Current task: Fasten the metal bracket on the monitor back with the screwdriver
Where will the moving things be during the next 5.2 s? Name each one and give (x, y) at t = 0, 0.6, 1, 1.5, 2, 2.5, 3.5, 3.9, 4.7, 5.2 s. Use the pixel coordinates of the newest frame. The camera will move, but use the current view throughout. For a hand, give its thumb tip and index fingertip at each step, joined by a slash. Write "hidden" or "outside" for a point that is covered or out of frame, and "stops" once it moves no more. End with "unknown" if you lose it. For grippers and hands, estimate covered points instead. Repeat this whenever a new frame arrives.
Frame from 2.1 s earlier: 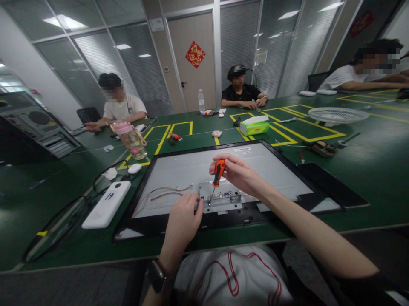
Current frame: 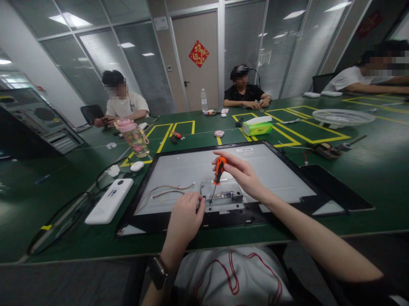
right hand: (223, 165)/(214, 154) (220, 172)/(212, 153) (222, 168)/(212, 153) (223, 165)/(217, 163) (227, 163)/(220, 161) (227, 164)/(217, 158) (220, 170)/(215, 158) (219, 169)/(216, 159) (227, 164)/(216, 154) (222, 166)/(219, 162)

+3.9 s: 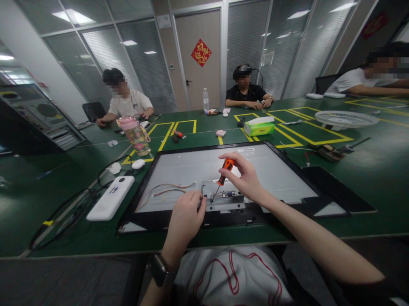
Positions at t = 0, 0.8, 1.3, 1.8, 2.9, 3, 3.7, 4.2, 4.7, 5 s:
right hand: (221, 169)/(218, 158) (229, 164)/(218, 154) (225, 166)/(221, 162) (226, 167)/(221, 162) (230, 162)/(218, 158) (228, 163)/(217, 156) (224, 167)/(217, 157) (223, 168)/(217, 157) (225, 165)/(216, 156) (223, 169)/(221, 164)

